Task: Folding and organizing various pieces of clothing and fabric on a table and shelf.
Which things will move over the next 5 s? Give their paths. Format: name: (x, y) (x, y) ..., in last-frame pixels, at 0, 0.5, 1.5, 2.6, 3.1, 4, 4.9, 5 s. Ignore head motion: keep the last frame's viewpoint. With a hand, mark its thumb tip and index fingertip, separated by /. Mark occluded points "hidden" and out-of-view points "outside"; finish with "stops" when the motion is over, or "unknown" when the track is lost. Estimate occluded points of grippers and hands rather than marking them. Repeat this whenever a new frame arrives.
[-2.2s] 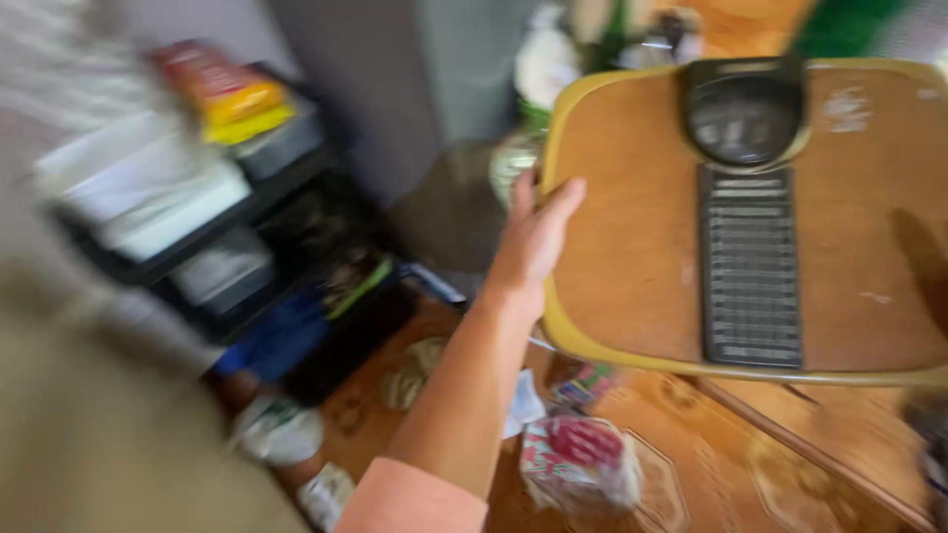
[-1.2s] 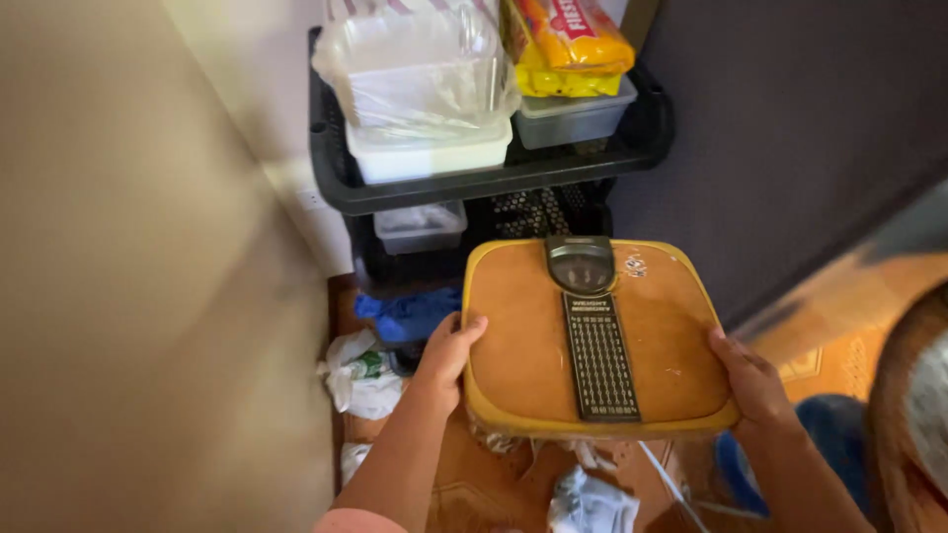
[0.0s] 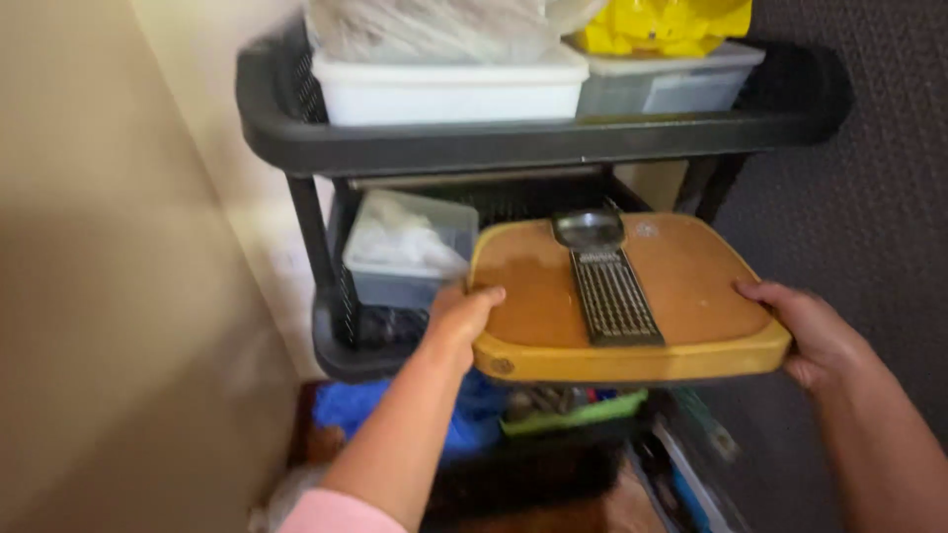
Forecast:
brown and yellow bathroom scale: (622, 296) (607, 279) (622, 285) (548, 240) (538, 246) (541, 243) (542, 250) (542, 253)
clear lidded plastic container: (409, 249) (409, 249) (409, 249) (409, 249) (409, 249) (402, 230) (399, 214) (400, 229)
left hand: (508, 296)/(503, 293) (487, 270)/(485, 276) (532, 256)/(513, 266) (517, 275)/(491, 285) (510, 294)/(480, 290) (388, 239)/(383, 253) (362, 210)/(359, 224) (372, 221)/(370, 234)
right hand: (744, 289)/(727, 294) (711, 259)/(690, 267) (654, 288)/(672, 290) (578, 261)/(570, 277) (593, 268)/(597, 260) (588, 283)/(597, 255) (552, 291)/(586, 258) (545, 297)/(584, 265)

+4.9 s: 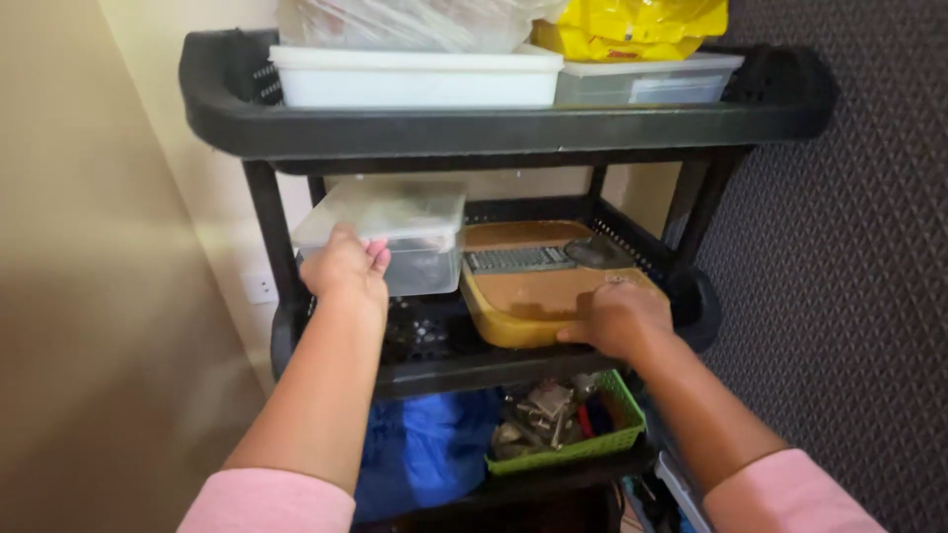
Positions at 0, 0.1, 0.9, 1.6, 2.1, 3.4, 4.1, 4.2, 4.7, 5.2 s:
brown and yellow bathroom scale: (551, 278) (552, 281) (558, 281) (559, 285) (556, 286) (610, 302) stops
clear lidded plastic container: (388, 234) (388, 251) (409, 297) (412, 302) (412, 301) (385, 314) stops
left hand: (346, 229)/(342, 246) (357, 241)/(354, 258) (398, 290)/(384, 289) (399, 251)/(362, 240) (399, 253)/(373, 242) (533, 345)/(508, 306) outside outside outside outside
right hand: (563, 327)/(601, 289) (555, 333)/(599, 296) (555, 334)/(605, 325) (565, 322)/(612, 323) (563, 318)/(614, 324) (656, 366)/(638, 336) outside outside outside outside

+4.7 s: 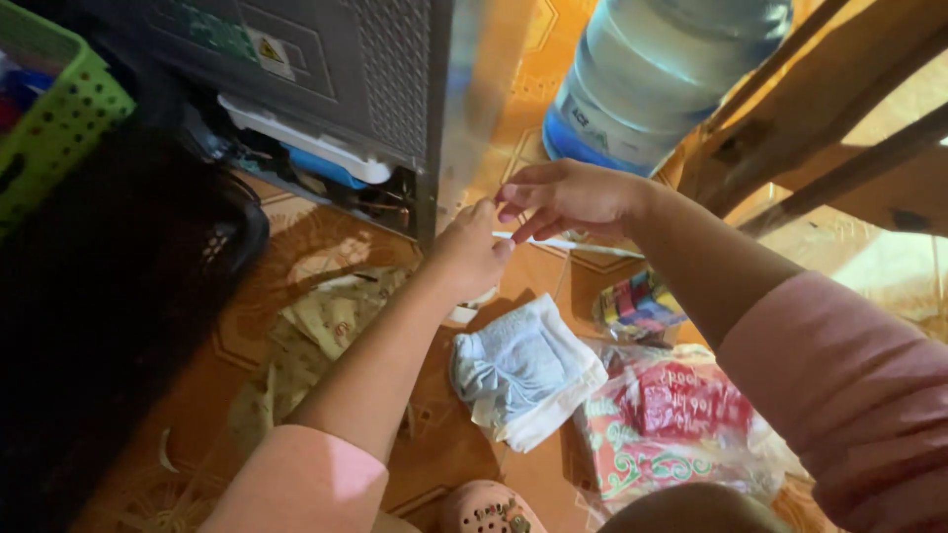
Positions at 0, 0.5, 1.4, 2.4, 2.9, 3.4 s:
folded light blue and white cloths: (524, 370) (524, 370) (539, 369) (530, 229) (559, 160) hidden
left hand: (509, 243)/(497, 219) (508, 297)/(481, 276) (503, 331)/(478, 296) (510, 258)/(524, 262) (513, 240)/(484, 197) unknown
right hand: (503, 192)/(498, 195) (518, 251)/(514, 228) (570, 314)/(555, 271) (561, 229)/(551, 202) (605, 217)/(589, 212) unknown

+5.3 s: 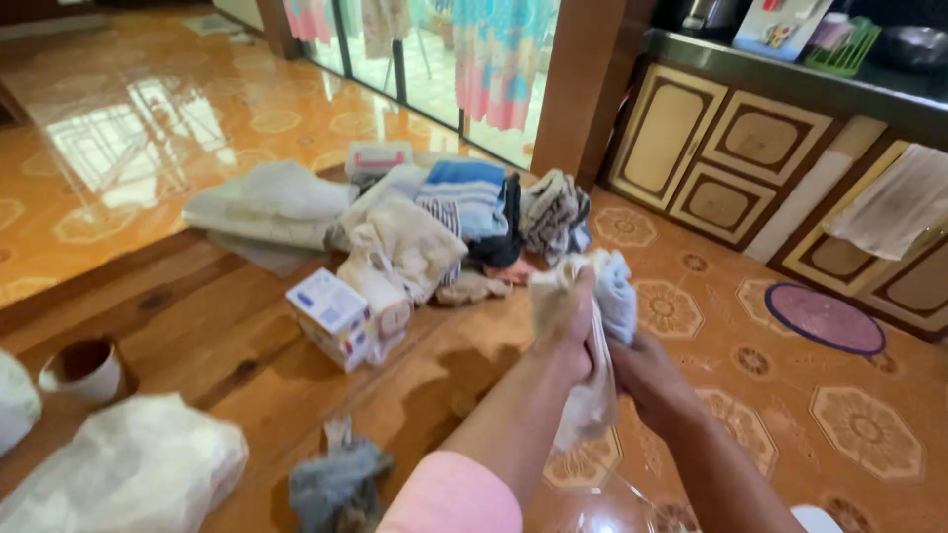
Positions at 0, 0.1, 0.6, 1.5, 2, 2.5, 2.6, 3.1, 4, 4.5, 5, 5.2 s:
folded light blue and white cloths: (590, 338) (578, 313) (532, 283) (412, 290) (412, 290) (412, 290) (412, 290) (412, 290) (412, 290) hidden hidden hidden
white soap box with blue label: (327, 303) (327, 303) (327, 303) (327, 303) (329, 305) (266, 336) (260, 341) (268, 340) (113, 330) (22, 343) outside outside
white and yellow soap box: (329, 335) (329, 335) (329, 335) (329, 335) (332, 329) (274, 366) (270, 369) (276, 371) (119, 382) outside outside outside
plastic-wrapped stack of white cups: (382, 308) (382, 308) (382, 308) (382, 308) (382, 308) (382, 308) (382, 308) (334, 337) (232, 296) (186, 300) outside outside
left hand: (597, 265)/(622, 274) (583, 251)/(628, 278) (406, 239)/(409, 247) (297, 324)/(295, 327) (339, 270)/(312, 314) (278, 311)/(284, 338) (270, 314)/(279, 339) (275, 318)/(287, 342) (94, 323)/(144, 330) outside/(74, 356) outside outside
right hand: (593, 332)/(577, 331) (604, 302)/(578, 305) (568, 282)/(568, 270) (267, 530)/(240, 515) (333, 300)/(343, 323) (277, 325)/(294, 345) (284, 321)/(300, 335) (307, 346)/(334, 314) (215, 281)/(209, 306) (156, 289)/(148, 300) outside outside

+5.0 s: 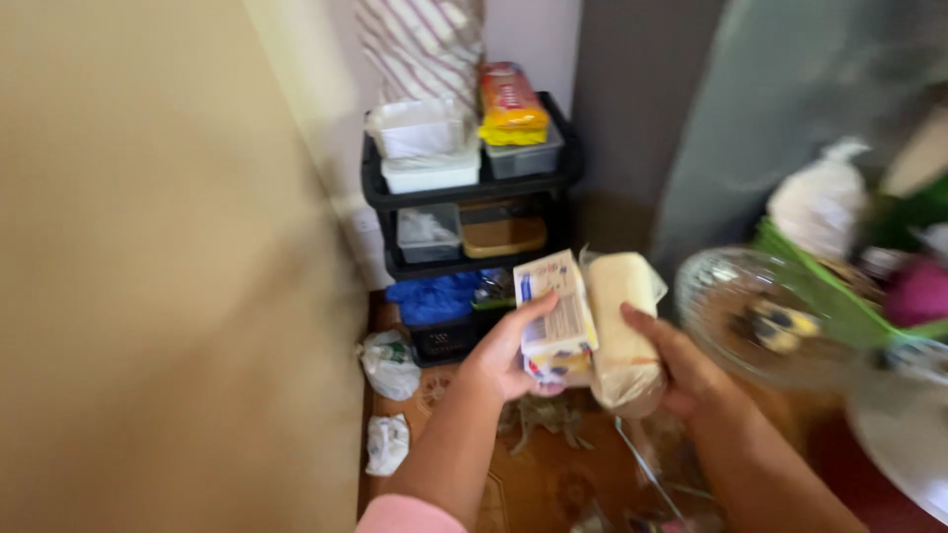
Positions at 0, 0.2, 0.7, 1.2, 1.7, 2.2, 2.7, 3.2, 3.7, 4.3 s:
white soap box with blue label: (554, 306) (520, 320) (469, 330) (306, 317) (156, 402) (150, 416) (159, 418) (179, 410) (188, 406) (126, 451)
white and yellow soap box: (560, 366) (527, 373) (483, 375) (330, 347) (183, 419) (177, 428) (179, 400) (203, 414) (184, 427) (157, 444)
plastic-wrapped stack of white cups: (624, 329) (572, 331) (513, 325) (357, 318) (193, 382) (189, 389) (182, 389) (187, 379) (187, 387) (163, 401)
left hand: (557, 297)/(568, 323) (521, 304)/(528, 338) (470, 310)/(480, 347) (299, 312)/(320, 327) (161, 399)/(159, 399) (142, 412)/(154, 413) (157, 405)/(148, 407) (163, 404)/(167, 402) (173, 396)/(179, 392) (99, 452)/(111, 437)
right hand: (622, 308)/(595, 320) (563, 306)/(553, 333) (501, 311)/(498, 335) (341, 302)/(347, 317) (174, 378)/(190, 379) (171, 396)/(186, 371) (172, 406)/(169, 366) (170, 377)/(180, 372) (175, 376)/(177, 384) (153, 409)/(150, 379)

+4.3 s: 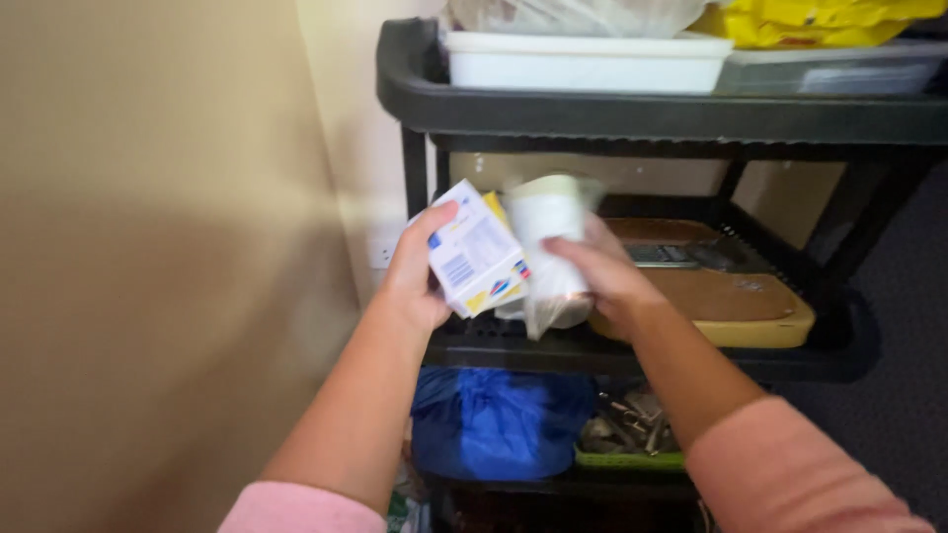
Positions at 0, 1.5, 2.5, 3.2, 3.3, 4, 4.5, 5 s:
white soap box with blue label: (471, 249) (484, 286) (488, 285) (479, 303) (477, 301) (467, 288) (490, 297) (505, 303)
white and yellow soap box: (501, 284) (472, 333) (483, 230) (480, 241) (490, 249) (526, 251) (518, 224) (474, 241)
small white box: hidden (537, 258) (546, 269) (542, 305) (540, 301) (552, 303) stops
left hand: (464, 204)/(476, 219) (477, 243)/(482, 263) (508, 261)/(456, 218) (485, 317)/(461, 255) (482, 324)/(468, 256) (448, 286)/(433, 265) (462, 301)/(455, 271) (489, 313)/(471, 282)
right hand: (535, 247)/(553, 224) (553, 263)/(554, 238) (572, 271)/(573, 260) (532, 316)/(559, 276) (533, 312)/(564, 266) (526, 253)/(527, 228) (535, 213)/(543, 196) (484, 251)/(478, 223)

